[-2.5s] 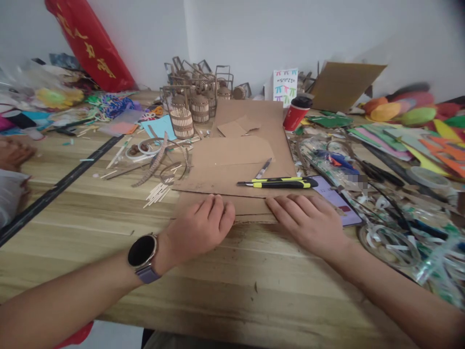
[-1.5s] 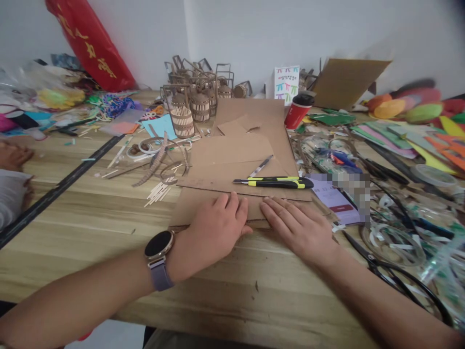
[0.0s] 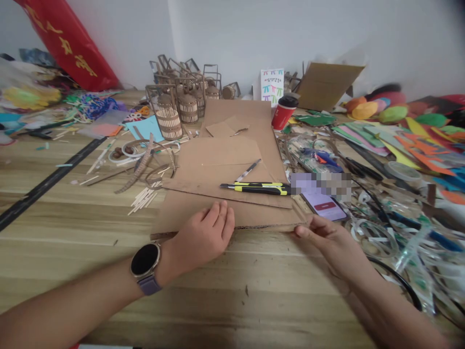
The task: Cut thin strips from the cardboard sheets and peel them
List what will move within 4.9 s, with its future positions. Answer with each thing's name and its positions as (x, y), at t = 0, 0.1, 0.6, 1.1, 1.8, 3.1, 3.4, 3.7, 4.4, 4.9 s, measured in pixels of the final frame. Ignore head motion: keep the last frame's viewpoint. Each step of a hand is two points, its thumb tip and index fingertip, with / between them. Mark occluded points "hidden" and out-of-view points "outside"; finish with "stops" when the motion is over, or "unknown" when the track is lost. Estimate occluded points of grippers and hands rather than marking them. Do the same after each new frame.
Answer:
large brown cardboard sheet with shipping label: (225, 184) (225, 185) (223, 184) (225, 190) (225, 196) stops
yellow and black utility knife: (259, 188) (259, 188) (259, 188) (259, 188) (259, 188) (256, 207) (308, 214) (371, 269) (389, 278) (367, 267)
thin cardboard strip: (307, 221) (318, 230) stops
left hand: (223, 223)/(230, 211) (222, 225)/(231, 212) (223, 227)/(231, 215) (188, 241)/(203, 225) (188, 254)/(204, 237) (250, 268)/(266, 247) (250, 267)/(268, 248) (250, 268)/(268, 248) (242, 249)/(261, 238) (241, 260)/(264, 245)
right hand: (294, 227)/(296, 232) (295, 227)/(300, 216) (275, 226)/(264, 219) (281, 236)/(266, 235) (282, 254)/(261, 248) (262, 214)/(255, 205) (300, 221)/(290, 212) (344, 267)/(352, 287) (339, 264)/(351, 288) (340, 279)/(319, 257)

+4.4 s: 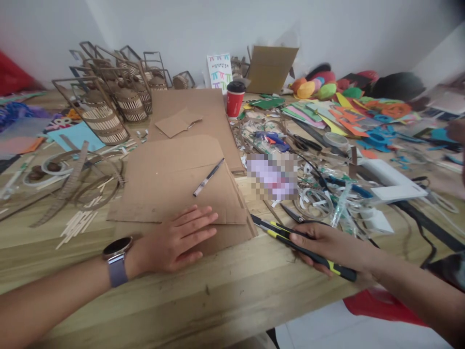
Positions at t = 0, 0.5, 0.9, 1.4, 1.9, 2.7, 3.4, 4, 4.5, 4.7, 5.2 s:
yellow and black utility knife: (302, 246) (292, 237) (293, 247) (287, 244) (288, 251) (279, 257) (273, 252) (270, 252) (269, 249) (267, 251) (266, 254)
left hand: (200, 248)/(216, 231) (202, 258)/(223, 237) (243, 245)/(247, 229) (247, 238)/(255, 218) (246, 234)/(255, 217) (245, 230)/(255, 218) (244, 221)/(253, 210) (247, 218)/(250, 212) (250, 213)/(245, 213) stops
right hand: (285, 236)/(299, 252) (291, 247)/(274, 232) (292, 250)/(274, 230) (291, 253)/(273, 232) (290, 257)/(274, 235) (285, 261)/(269, 241) (280, 257)/(267, 235) (277, 258)/(267, 236) (275, 251)/(265, 232) (276, 255)/(265, 236) (275, 258)/(267, 239)

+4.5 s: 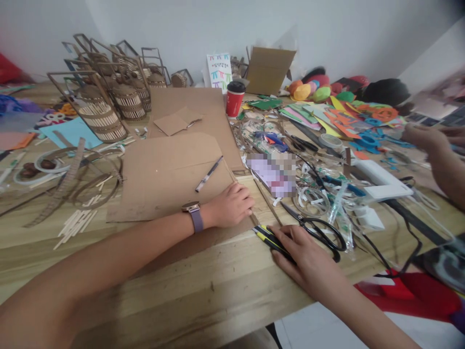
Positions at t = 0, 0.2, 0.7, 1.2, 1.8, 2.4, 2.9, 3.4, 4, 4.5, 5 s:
large brown cardboard sheet with shipping label: (179, 190) (178, 190) (178, 191) (178, 190) (178, 190) (177, 191) (179, 190) (180, 191) (175, 194) (162, 131) (173, 157)
yellow and black utility knife: (276, 244) (275, 247) (274, 248) (273, 246) (271, 249) (267, 249) (278, 246) (281, 233) (294, 233) (294, 231) (277, 228)
left hand: (252, 211)/(247, 211) (252, 211)/(246, 210) (252, 211)/(246, 210) (251, 209)/(245, 209) (251, 208)/(245, 208) (251, 208)/(245, 209) (252, 206)/(247, 207) (223, 233)/(216, 221) (205, 240)/(214, 216) (58, 184)/(90, 131) unknown
right hand: (276, 248)/(266, 229) (277, 252)/(266, 233) (277, 254)/(268, 236) (275, 252)/(266, 235) (272, 256)/(265, 236) (270, 256)/(261, 238) (282, 253)/(271, 234) (286, 242)/(278, 225) (301, 247)/(289, 225) (298, 243)/(289, 220) (278, 239)/(270, 218)

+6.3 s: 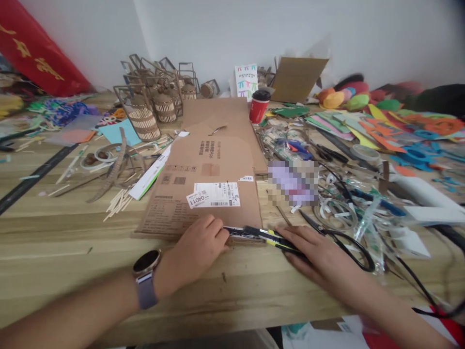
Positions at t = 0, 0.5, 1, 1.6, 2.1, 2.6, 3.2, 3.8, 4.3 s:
yellow and black utility knife: (278, 241) (276, 242) (290, 250) (286, 240) (284, 243) (284, 246) (283, 247) (289, 242) (287, 246)
left hand: (222, 243)/(222, 242) (224, 247)/(224, 251) (238, 239)/(227, 240) (241, 229)/(229, 229) (246, 232)/(231, 229) (246, 231)/(231, 230) (227, 230)/(214, 232) (237, 226)/(227, 222) (236, 227)/(226, 224)
right hand: (291, 250)/(273, 232) (290, 249)/(268, 232) (301, 260)/(280, 236) (296, 249)/(278, 229) (295, 254)/(281, 232) (293, 257)/(281, 234) (290, 259)/(279, 234) (294, 250)/(281, 227) (293, 255)/(281, 231)

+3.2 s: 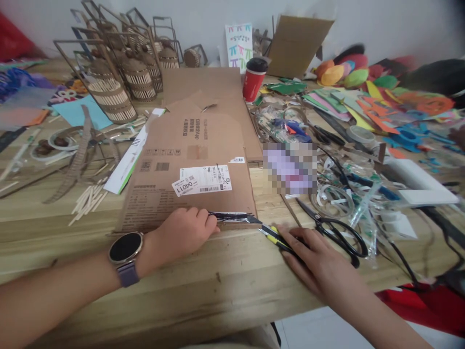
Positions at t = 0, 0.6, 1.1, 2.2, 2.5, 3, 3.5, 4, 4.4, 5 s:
yellow and black utility knife: (279, 239) (285, 234) (283, 238) (275, 242) (276, 241) (275, 237) (271, 237) (267, 241) (266, 237) (257, 241)
left hand: (220, 225)/(205, 228) (231, 221)/(220, 216) (229, 221)/(218, 217) (232, 219)/(223, 215) (221, 221)/(215, 220) (212, 223)/(208, 221) (212, 221)/(207, 221) (212, 221)/(208, 219) (216, 219)/(212, 217) (213, 222)/(210, 222)
right hand: (287, 251)/(275, 226) (290, 242)/(277, 218) (290, 247)/(277, 222) (278, 247)/(267, 224) (280, 247)/(270, 225) (277, 243)/(268, 221) (276, 246)/(268, 223) (272, 249)/(264, 226) (270, 246)/(261, 223) (262, 250)/(254, 227)

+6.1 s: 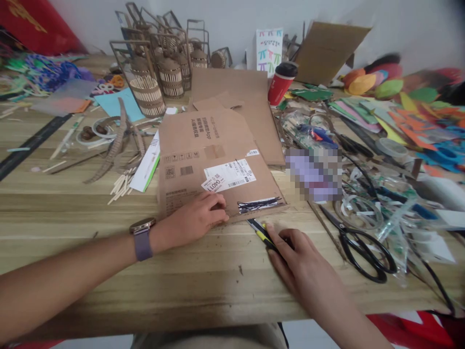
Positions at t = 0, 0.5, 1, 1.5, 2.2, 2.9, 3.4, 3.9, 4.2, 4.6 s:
yellow and black utility knife: (269, 240) (259, 242) (259, 241) (255, 242) (244, 243) (240, 244) (234, 241) (230, 246) (227, 246) (224, 245)
left hand: (223, 218)/(225, 224) (222, 219)/(229, 217) (207, 234)/(249, 218) (207, 232)/(250, 217) (208, 230)/(250, 216) (192, 233)/(239, 221) (192, 234)/(240, 219) (192, 234)/(239, 220) (192, 232)/(240, 218) (196, 230)/(239, 218)
right hand: (271, 250)/(263, 226) (263, 252)/(256, 229) (261, 251)/(257, 228) (256, 253)/(254, 229) (249, 255)/(246, 231) (244, 254)/(241, 231) (239, 257)/(235, 231) (236, 258)/(231, 233) (235, 257)/(226, 234) (234, 257)/(224, 234)

